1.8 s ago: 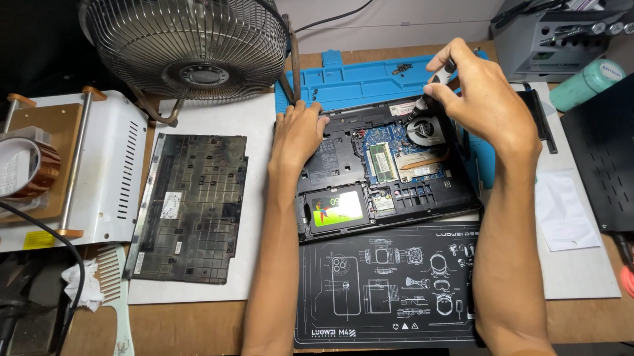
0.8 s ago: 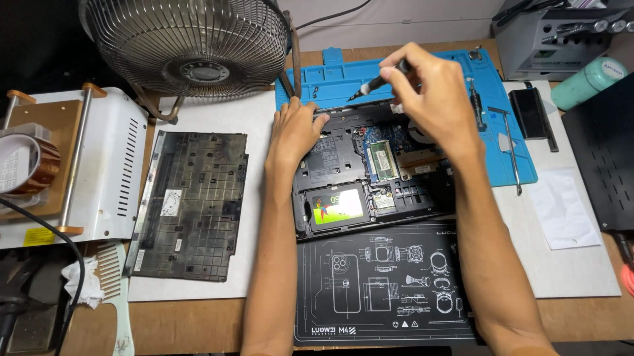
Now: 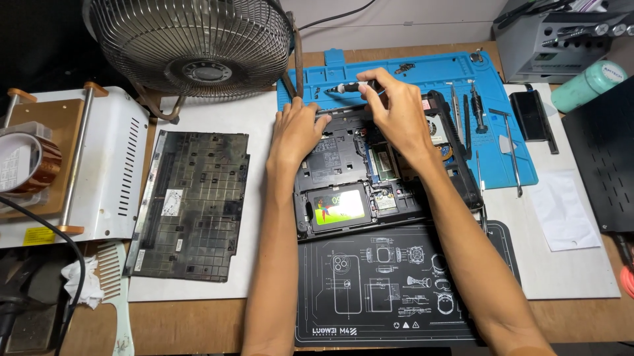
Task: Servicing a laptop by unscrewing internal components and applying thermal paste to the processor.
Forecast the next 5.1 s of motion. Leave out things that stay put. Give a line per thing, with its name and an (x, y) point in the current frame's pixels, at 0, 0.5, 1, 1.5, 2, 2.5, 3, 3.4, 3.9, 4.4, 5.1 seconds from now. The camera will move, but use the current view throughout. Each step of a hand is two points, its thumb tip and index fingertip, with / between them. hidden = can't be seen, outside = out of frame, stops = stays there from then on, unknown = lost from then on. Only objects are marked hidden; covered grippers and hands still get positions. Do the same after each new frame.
black and white precision screwdriver: (361, 87) (359, 87) (371, 84) (377, 86) (385, 86) (387, 84) (396, 76) (402, 66) (396, 68) (382, 80) (391, 73)
left hand: (327, 117)/(318, 112) (327, 117)/(317, 111) (328, 115)/(318, 108) (337, 109)/(331, 97) (339, 109)/(332, 89) (342, 109)/(333, 90) (342, 103)/(330, 97) (339, 101)/(333, 92) (339, 102)/(333, 89) (336, 99)/(335, 92) (333, 99)/(338, 99)
right hand: (362, 89)/(355, 80) (362, 92)/(354, 81) (373, 81)/(368, 77) (380, 85)/(373, 82) (388, 84)/(381, 80) (392, 82)/(385, 79) (406, 71)/(399, 67) (419, 59)/(411, 55) (416, 59)/(408, 55) (404, 70)/(395, 67) (416, 62)/(406, 59)

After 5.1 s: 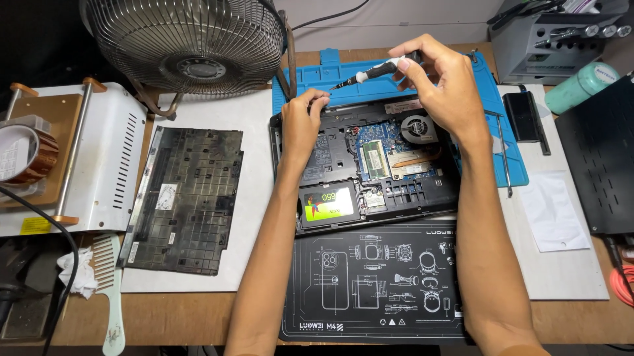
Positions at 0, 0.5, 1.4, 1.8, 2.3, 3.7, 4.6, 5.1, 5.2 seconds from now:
black and white precision screwdriver: (377, 71) (374, 72) (370, 72) (368, 68) (376, 62) (456, 50) (466, 180) (454, 184) (459, 192)
left hand: (326, 97)/(330, 97) (327, 98)/(333, 102) (329, 98)/(335, 101) (334, 99)/(333, 101) (339, 104)/(333, 107) stops
right hand: (401, 61)/(392, 58) (398, 62)/(389, 60) (379, 69)/(384, 56) (373, 63)/(380, 51) (381, 56)/(390, 45) (480, 36)/(501, 14) (469, 182)/(502, 170) (445, 184)/(484, 175) (444, 184)/(488, 182)

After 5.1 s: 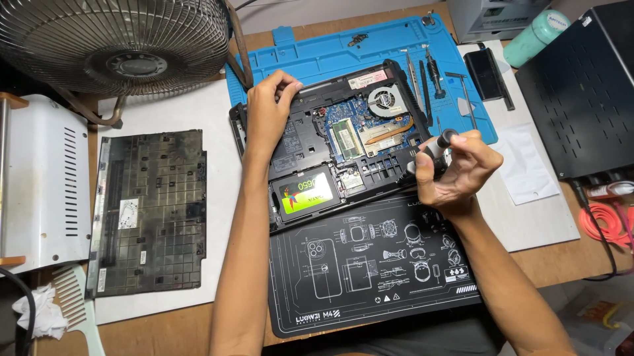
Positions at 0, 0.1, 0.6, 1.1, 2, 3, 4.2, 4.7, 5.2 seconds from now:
black and white precision screwdriver: (430, 153) (436, 161) (432, 169) (428, 164) (428, 166) (425, 168) (430, 168) (422, 163) (426, 160)
right hand: (421, 154)/(458, 140) (420, 155)/(464, 147) (431, 163)/(470, 159) (455, 162)/(467, 152) (455, 166)/(462, 158) (454, 169)/(457, 162) (441, 154)/(469, 157) (433, 163)/(448, 149) (434, 166)/(456, 147)

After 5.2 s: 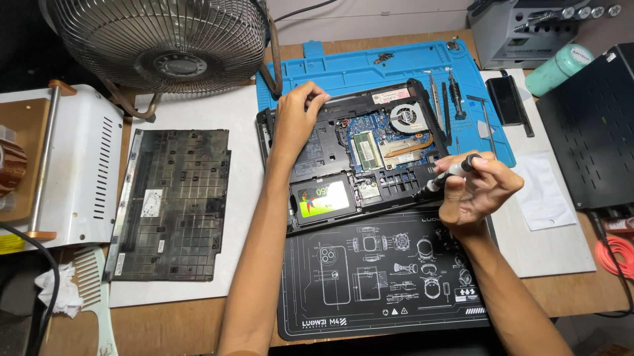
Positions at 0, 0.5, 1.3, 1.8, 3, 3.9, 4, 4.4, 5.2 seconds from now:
black and white precision screwdriver: (447, 175) (443, 176) (445, 173) (431, 157) (458, 140) (482, 141) (485, 143) (473, 152) (456, 151)
left hand: (331, 94)/(327, 100) (330, 94)/(327, 102) (329, 96)/(326, 104) (335, 106)/(328, 106) (397, 137)/(396, 138) (381, 143)/(374, 147) (374, 156)/(367, 158) (365, 164)/(366, 170) (369, 177)/(364, 170)
right hand: (455, 181)/(478, 165) (450, 184)/(473, 161) (456, 171)/(476, 161) (424, 161)/(442, 136) (463, 138)/(482, 132) (487, 138)/(508, 126) (487, 141)/(520, 124) (465, 152)/(510, 131) (444, 158)/(476, 131)

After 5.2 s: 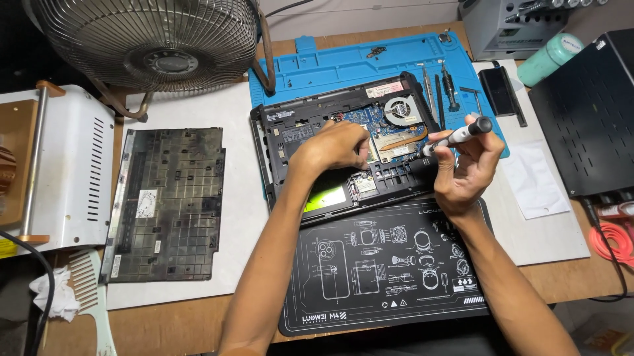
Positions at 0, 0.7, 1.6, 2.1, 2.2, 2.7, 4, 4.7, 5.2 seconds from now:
black and white precision screwdriver: (450, 140) (447, 142) (450, 142) (451, 140) (450, 140) (440, 136) (442, 134) stops
left hand: (365, 170)/(359, 164) (362, 171)/(358, 166) (367, 171)/(358, 167) (363, 174)/(360, 168) (363, 174)/(359, 168) (367, 168)/(361, 166) (450, 148)/(440, 125) (445, 144)/(445, 116) (449, 143)/(442, 123)
right hand: (438, 147)/(469, 119) (436, 148)/(467, 123) (436, 149)/(470, 123) (440, 147)/(473, 121) (439, 145)/(473, 119) (430, 143)/(457, 118) (423, 147)/(437, 147) (423, 140)/(430, 132) (421, 144)/(438, 140)

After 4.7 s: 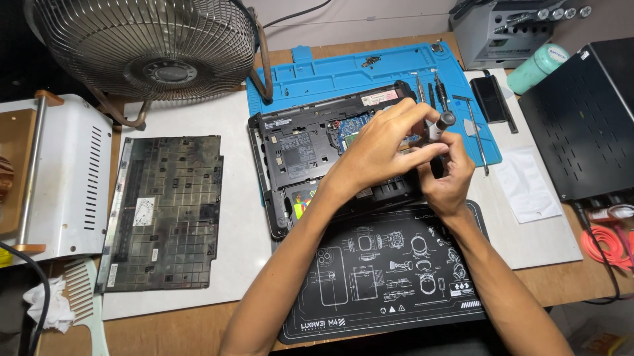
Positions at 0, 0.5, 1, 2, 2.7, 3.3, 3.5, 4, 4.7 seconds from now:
black and white precision screwdriver: (433, 133) (433, 136) (433, 138) (431, 138) (430, 138) (437, 136) (450, 111) (424, 59) (408, 68)
left hand: (440, 149)/(439, 123) (443, 148)/(436, 129) (442, 149)/(437, 125) (448, 155)/(443, 123) (440, 147)/(437, 131) (432, 139)/(428, 109) (416, 123)/(415, 96) (388, 100)/(389, 87) (360, 89)/(364, 82)
right hand: (418, 146)/(425, 138) (416, 149)/(433, 146) (419, 152)/(436, 142) (423, 150)/(435, 142) (418, 149)/(435, 143) (431, 143)/(438, 136) (440, 119)/(454, 102) (418, 67)/(424, 49) (405, 78)/(405, 63)

